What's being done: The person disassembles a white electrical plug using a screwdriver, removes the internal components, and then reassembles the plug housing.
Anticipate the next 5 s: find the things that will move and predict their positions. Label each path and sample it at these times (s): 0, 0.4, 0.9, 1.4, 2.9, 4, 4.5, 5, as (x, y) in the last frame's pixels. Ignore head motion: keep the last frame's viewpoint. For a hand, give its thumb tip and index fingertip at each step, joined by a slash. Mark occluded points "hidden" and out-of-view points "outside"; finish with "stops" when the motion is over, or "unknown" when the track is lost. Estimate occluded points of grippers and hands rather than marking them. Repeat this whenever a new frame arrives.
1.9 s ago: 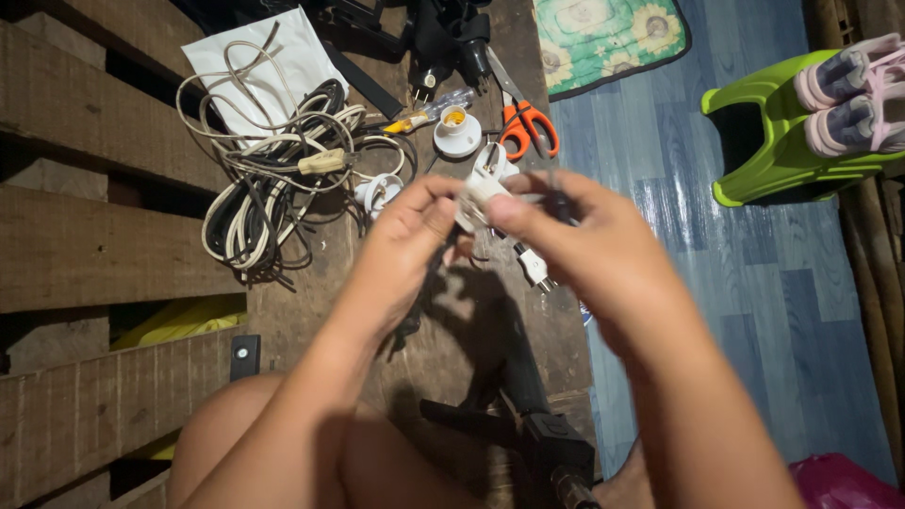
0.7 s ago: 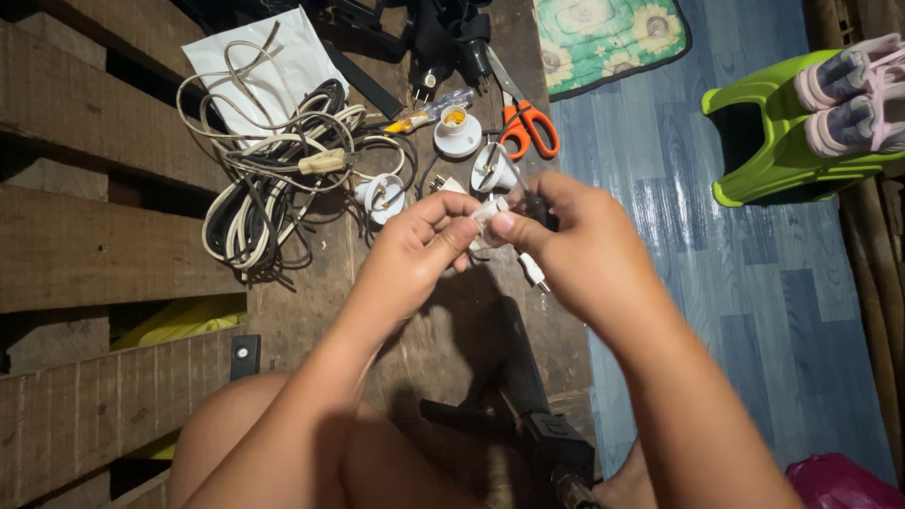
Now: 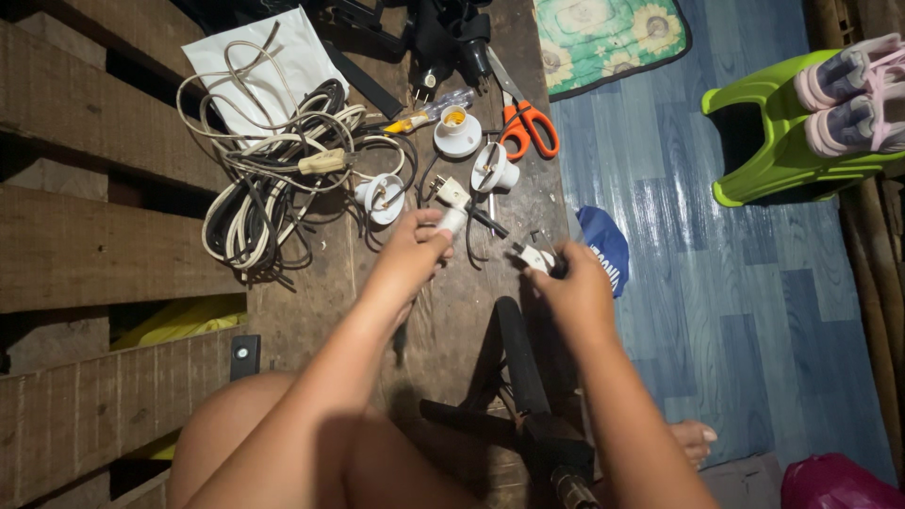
white plug with black cord stub: (533, 259) (505, 236) (479, 227) (454, 182) (471, 192) (513, 239) (511, 240) (500, 230)
black-handled screwdriver: (556, 263) (553, 244) (527, 251) (504, 234) (501, 225) (550, 255) (550, 253) (558, 250)
left hand: (449, 230)/(442, 215) (489, 245)/(504, 219) (460, 222)/(480, 212) (424, 186)/(438, 182) (461, 211)/(455, 203) (509, 254)/(506, 240) (501, 249)/(513, 212) (493, 242)/(496, 202)
right hand: (525, 271)/(550, 249) (498, 259)/(511, 231) (484, 257)/(499, 225) (501, 246)/(502, 236) (512, 238)/(513, 228) (561, 266)/(578, 262) (574, 276)/(583, 257) (587, 261)/(586, 243)

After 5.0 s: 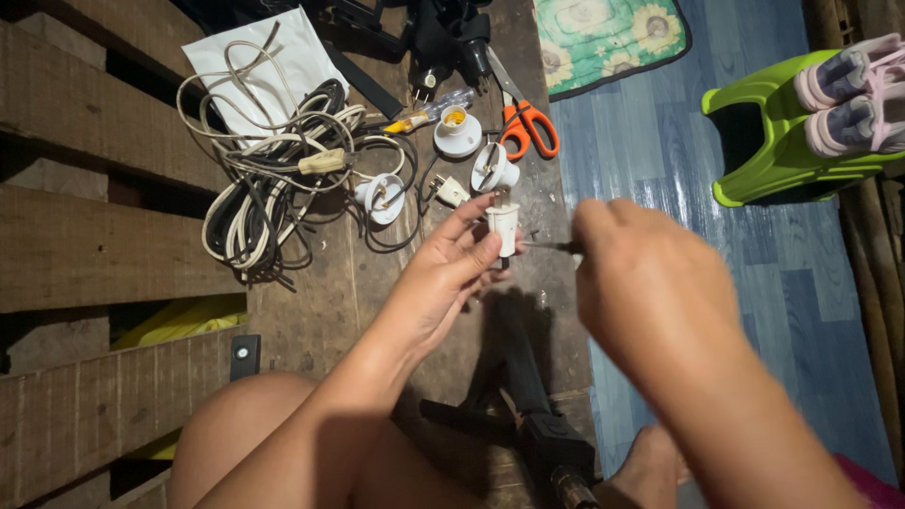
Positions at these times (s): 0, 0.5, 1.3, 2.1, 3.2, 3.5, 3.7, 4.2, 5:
white plug with black cord stub: (502, 226) (518, 225) (509, 222) (481, 206) (477, 214) (478, 214) (475, 218) (478, 224) (471, 218)
black-handled screwdriver: (561, 246) (565, 218) (567, 212) (528, 227) (526, 235) (527, 235) (521, 237) (528, 241) (532, 230)
left hand: (495, 239)/(498, 198) (511, 257)/(511, 211) (500, 240)/(504, 195) (474, 222)/(475, 178) (469, 229)/(472, 189) (469, 230)/(470, 189) (468, 231)/(471, 192) (469, 237)/(475, 204) (461, 228)/(466, 223)
right hand: (590, 257)/(590, 239) (517, 239)/(532, 223) (529, 221)/(537, 210) (524, 238)/(535, 222) (516, 247)/(533, 232) (524, 246)/(534, 232) (519, 245)/(532, 237) (531, 253)/(538, 236) (513, 236)/(521, 243)

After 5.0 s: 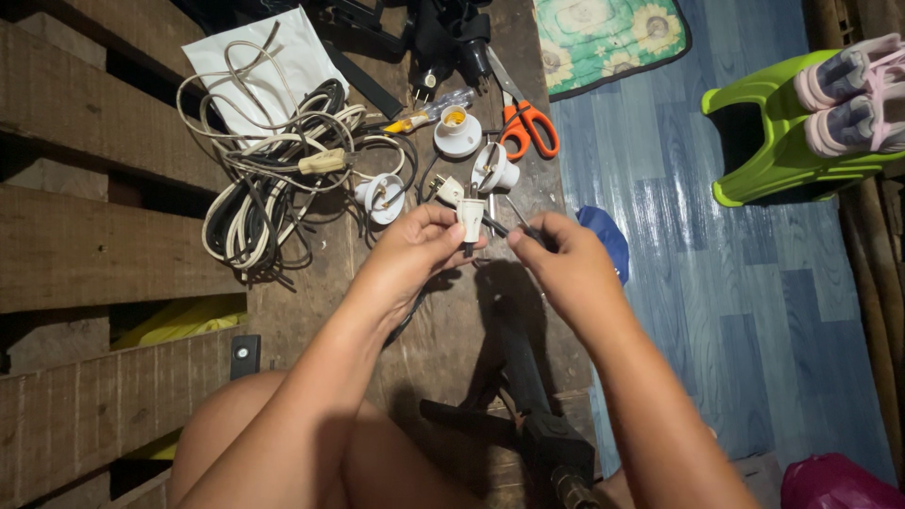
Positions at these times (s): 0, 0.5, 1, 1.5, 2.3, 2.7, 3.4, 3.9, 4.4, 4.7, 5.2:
white plug with black cord stub: (470, 219) (472, 224) (494, 230) (482, 231) (477, 233) (484, 232) (501, 239) (504, 238) (496, 238) (496, 238) (483, 230)
white plug cover half: hidden hidden hidden (495, 227) (512, 266) (504, 274) stops
black-handled screwdriver: (530, 230) (556, 221) (535, 235) (527, 228) (543, 254) (549, 241) (554, 241) (557, 241) (551, 241) (542, 238) (532, 247)
left hand: (460, 229)/(465, 224) (463, 230)/(466, 221) (489, 250)/(491, 214) (478, 248)/(484, 215) (463, 237)/(481, 225) (470, 239)/(485, 225) (484, 251)/(496, 232) (478, 247)/(488, 232) (476, 243)/(484, 233) (479, 245)/(482, 238) (465, 233)/(470, 224)
right hand: (511, 237)/(519, 244) (535, 236)/(542, 249) (495, 248)/(508, 235) (494, 239)/(498, 237) (520, 261)/(519, 264) (527, 230)/(524, 241) (520, 236)/(521, 237) (526, 233)/(525, 233) (524, 235)/(521, 229) (516, 237)/(516, 232) (519, 249)/(517, 228)

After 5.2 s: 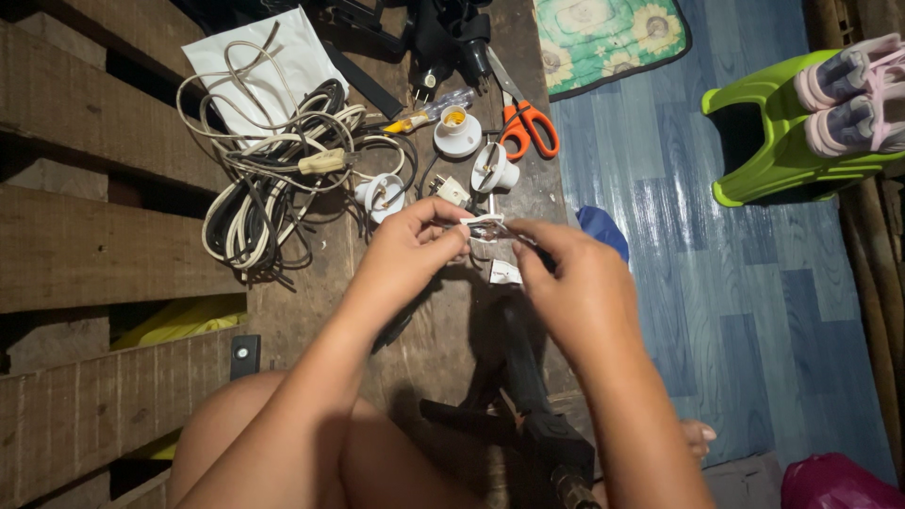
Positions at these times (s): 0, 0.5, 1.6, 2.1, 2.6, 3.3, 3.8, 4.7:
white plug with black cord stub: (482, 229) (464, 226) (465, 236) (472, 233) (461, 222) (465, 219) (475, 226) (495, 210)
black-handled screwdriver: (532, 246) (520, 251) (489, 250) (489, 246) (493, 223) (519, 218) (523, 216) (533, 215)
left hand: (464, 232)/(469, 223) (457, 214)/(473, 210) (464, 227)/(478, 218) (473, 228)/(474, 218) (454, 211)/(472, 206) (460, 216)/(468, 204) (447, 208)/(475, 208) (477, 227)/(482, 199)
right hand: (519, 248)/(517, 226) (506, 249)/(508, 236) (503, 258)/(500, 260) (497, 243)/(505, 248) (504, 230)/(505, 243) (486, 233)/(493, 226) (488, 230)/(494, 221) (499, 222)/(504, 223)

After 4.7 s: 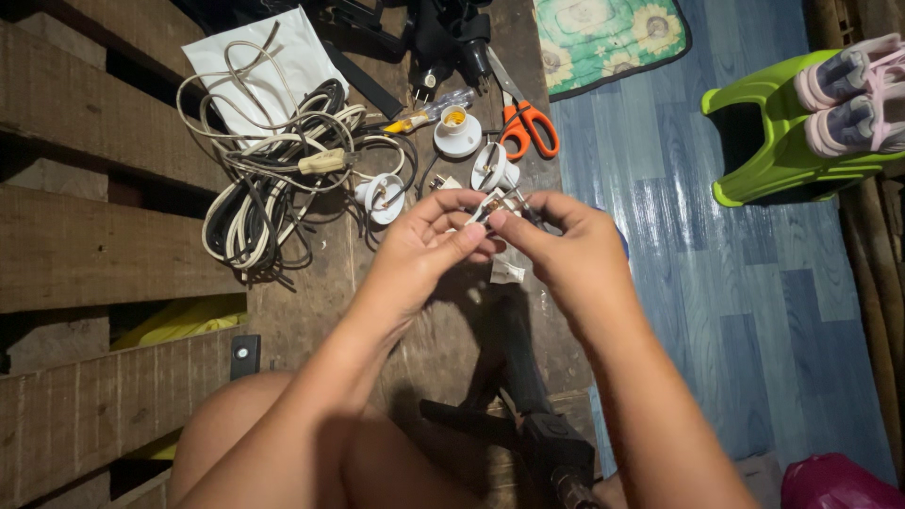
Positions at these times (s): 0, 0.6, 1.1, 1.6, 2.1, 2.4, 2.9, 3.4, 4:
white plug with black cord stub: (496, 209) hidden hidden hidden (501, 216) (499, 221) (501, 239) (493, 251) (478, 241)
black-handled screwdriver: (534, 215) (478, 247) (477, 248) (487, 250) (541, 215) (542, 222) (535, 240) (520, 252) (519, 263)
left hand: (478, 227)/(483, 199) (490, 266)/(492, 254) (493, 267)/(494, 247) (491, 247)/(505, 209) (483, 234)/(498, 214) (491, 238)/(499, 227) (492, 242)/(501, 235) (493, 247)/(501, 238) (472, 228)/(490, 215)
right hand: (500, 222)/(505, 222) (455, 269)/(477, 246) (460, 273)/(480, 251) (476, 263)/(481, 247) (508, 220)/(519, 219) (504, 229)/(516, 225) (503, 240)/(517, 230) (526, 265)/(519, 238) (514, 278)/(507, 255)

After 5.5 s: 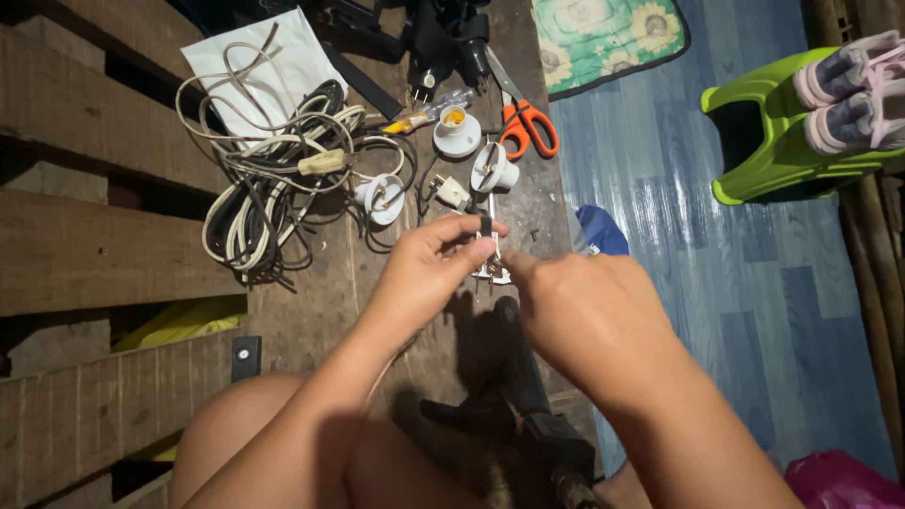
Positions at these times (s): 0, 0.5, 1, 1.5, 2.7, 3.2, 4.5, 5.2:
white plug with black cord stub: (488, 254) (461, 231) (475, 213) (484, 211) (500, 212) (503, 212) (495, 216) (491, 224)
white plug cover half: (502, 277) (502, 277) (505, 262) (508, 220) (505, 208) (507, 208) (496, 215) (494, 220)
black-handled screwdriver: (503, 263) (543, 252) (519, 265) (552, 217) (548, 216) (548, 216) (541, 228) (529, 227)
left hand: (489, 246)/(503, 232) (461, 222)/(464, 212) (453, 221)/(469, 202) (463, 218)/(482, 197) (480, 226)/(499, 198) (485, 233)/(503, 200) (483, 236)/(482, 215) (492, 240)/(489, 228)
right hand: (534, 293)/(514, 271) (534, 269)/(532, 250) (512, 280)/(514, 249) (507, 218)/(513, 208) (500, 210)/(515, 195) (490, 220)/(515, 183) (490, 232)/(504, 194) (492, 232)/(508, 208)

